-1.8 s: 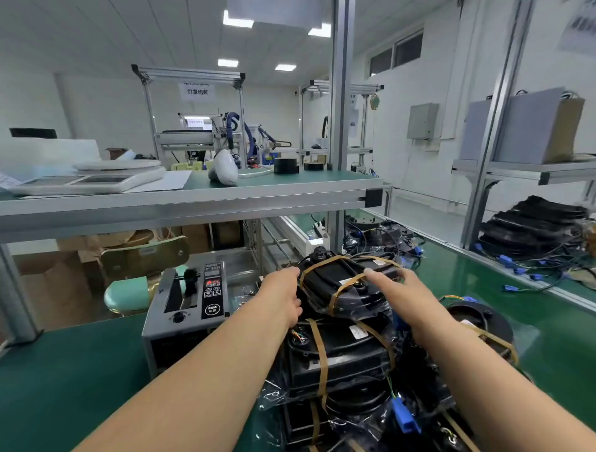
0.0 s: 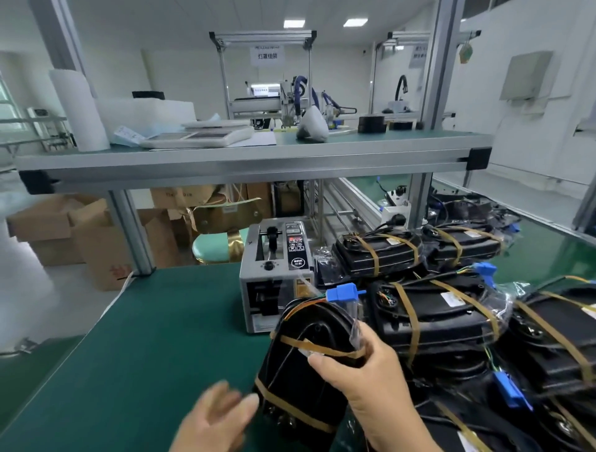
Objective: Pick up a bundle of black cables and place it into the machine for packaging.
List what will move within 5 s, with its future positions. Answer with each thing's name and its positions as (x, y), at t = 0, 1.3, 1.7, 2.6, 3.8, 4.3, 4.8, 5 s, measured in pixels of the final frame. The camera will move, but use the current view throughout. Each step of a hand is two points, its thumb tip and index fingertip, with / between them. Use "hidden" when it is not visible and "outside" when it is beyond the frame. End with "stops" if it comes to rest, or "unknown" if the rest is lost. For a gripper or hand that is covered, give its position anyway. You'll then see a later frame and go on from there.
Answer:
black bagged unit with banded cable and blue plug: (307, 365) (292, 393) (296, 377) (335, 370) (323, 380) (322, 383) (319, 379) (315, 374)
left hand: (235, 405)/(217, 376) (318, 328)/(316, 324) (299, 268)/(298, 285) (272, 294)/(268, 296) (319, 327)/(305, 342) (315, 332)/(301, 321) (318, 331)/(293, 327) (310, 339)/(288, 330)
right hand: (308, 372)/(317, 329) (290, 415)/(290, 342) (286, 417)/(284, 332) (314, 402)/(335, 331) (305, 414)/(313, 338) (304, 416)/(314, 341) (300, 423)/(312, 338) (299, 423)/(311, 334)

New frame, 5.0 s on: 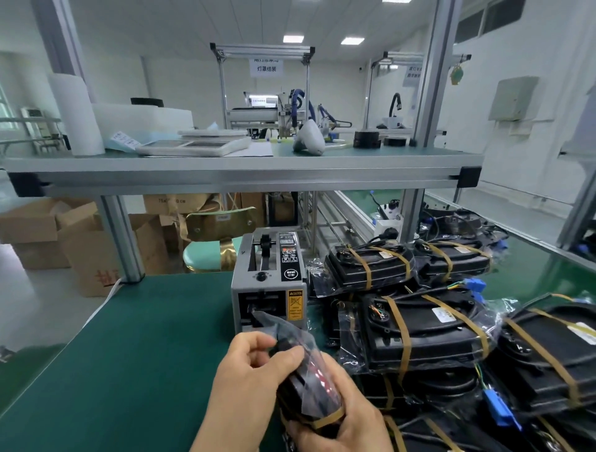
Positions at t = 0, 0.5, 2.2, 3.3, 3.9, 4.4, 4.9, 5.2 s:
black bagged unit with banded cable and blue plug: (305, 390) (318, 387) hidden (287, 413) (293, 427) (296, 428) (294, 429) (286, 431)
left hand: (301, 353)/(280, 342) (274, 387)/(255, 341) (261, 308)/(262, 313) (285, 382)/(286, 401) (297, 393)/(295, 407) (295, 400)/(292, 409) (291, 401)/(288, 398) (287, 377)/(280, 370)
right hand: (288, 441)/(302, 347) (302, 445)/(318, 349) unknown

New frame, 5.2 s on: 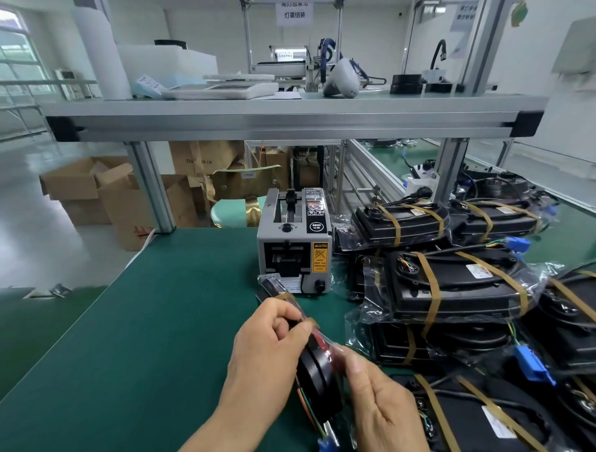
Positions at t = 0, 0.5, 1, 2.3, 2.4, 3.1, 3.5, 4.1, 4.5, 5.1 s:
black bagged unit with banded cable and blue plug: (309, 363) (305, 352) (317, 333) (320, 342) (320, 343) (320, 343) (320, 337) (321, 341) (327, 350) (349, 310)
left hand: (311, 318)/(305, 311) (324, 350)/(297, 313) (275, 261)/(281, 267) (311, 283)/(301, 287) (310, 283)/(300, 287) (311, 279)/(303, 284) (316, 283)/(308, 286) (306, 281)/(303, 293) (291, 283)/(295, 285) (276, 261)/(281, 267)
right hand: (350, 362)/(320, 347) (305, 315)/(314, 283) (308, 309)/(309, 308) (314, 311)/(313, 304) (313, 310)/(313, 306) (314, 311)/(316, 309) (311, 311)/(312, 299) (284, 328)/(310, 312) (276, 317)/(306, 317) (332, 324)/(343, 288)

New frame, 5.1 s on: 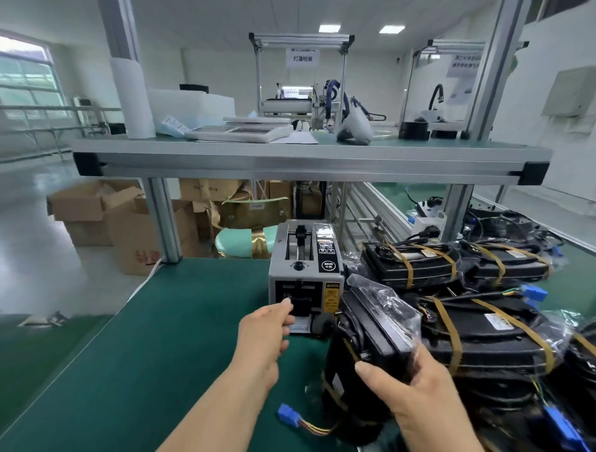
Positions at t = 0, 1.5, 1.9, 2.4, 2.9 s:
black bagged unit with banded cable and blue plug: (368, 362) (360, 385) (353, 389) (351, 387) (351, 393)
left hand: (287, 301)/(292, 308) (355, 357)/(343, 362) (348, 354)/(339, 365) (350, 353)/(339, 364) (338, 350)/(326, 340)
right hand: (350, 376)/(362, 336) (335, 438)/(347, 355) (334, 438)/(342, 352) (330, 441)/(341, 352) outside/(336, 360)

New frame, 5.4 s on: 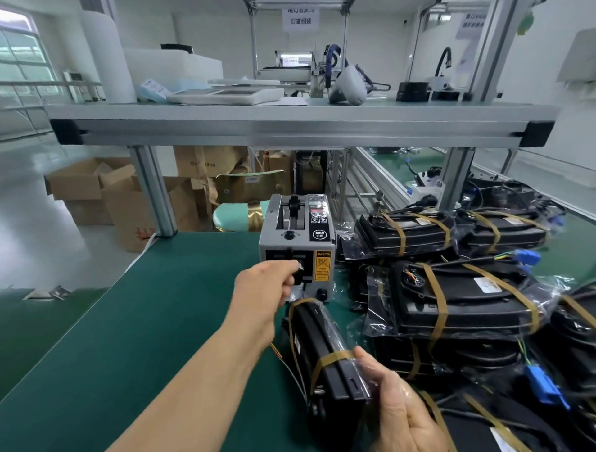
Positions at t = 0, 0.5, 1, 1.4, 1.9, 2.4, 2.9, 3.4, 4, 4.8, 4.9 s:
black bagged unit with banded cable and blue plug: hidden (327, 381) (325, 384) (324, 382) (325, 375) (325, 366) (323, 362) (326, 363) (326, 368) stops
left hand: (296, 266)/(294, 278) (348, 376)/(339, 388) (342, 385)/(335, 394) (344, 386)/(324, 368) (354, 409)/(320, 371) (326, 338)/(309, 351) (291, 262)/(291, 265) (308, 290)/(306, 297) (322, 306)/(316, 311) (329, 306)/(307, 299) (326, 311)/(307, 301)

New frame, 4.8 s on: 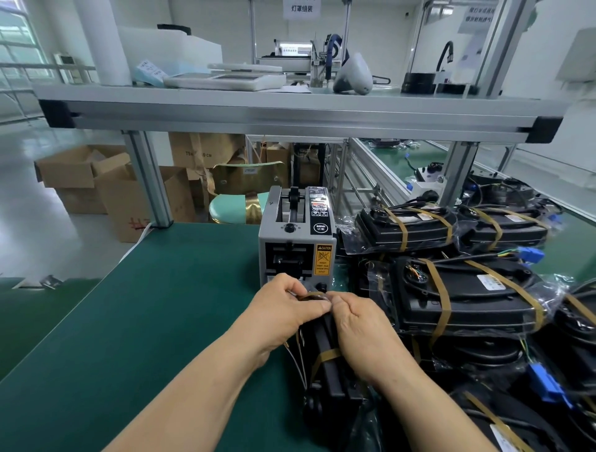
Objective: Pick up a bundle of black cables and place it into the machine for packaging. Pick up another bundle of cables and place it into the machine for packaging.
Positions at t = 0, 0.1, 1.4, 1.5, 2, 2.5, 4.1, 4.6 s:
black bagged unit with banded cable and blue plug: (328, 363) (327, 363) (201, 231) (209, 232) (224, 233) (221, 238) stops
black bagged unit with banded cable and blue plug: (468, 294) (468, 294) (468, 294) (468, 294) (468, 294) (468, 294) (326, 342) (305, 352)
left hand: (330, 301)/(308, 293) (327, 306)/(308, 295) (191, 241)/(197, 245) (200, 238)/(205, 249) (216, 239)/(213, 248) (308, 210)/(311, 207) (354, 362)/(321, 312) (336, 323)/(306, 350)
right hand: (337, 295)/(322, 309) (330, 291)/(319, 313) (207, 252)/(232, 225) (211, 250)/(240, 229) (218, 245)/(241, 237) (330, 184)/(318, 161) (296, 351)/(317, 298) unknown

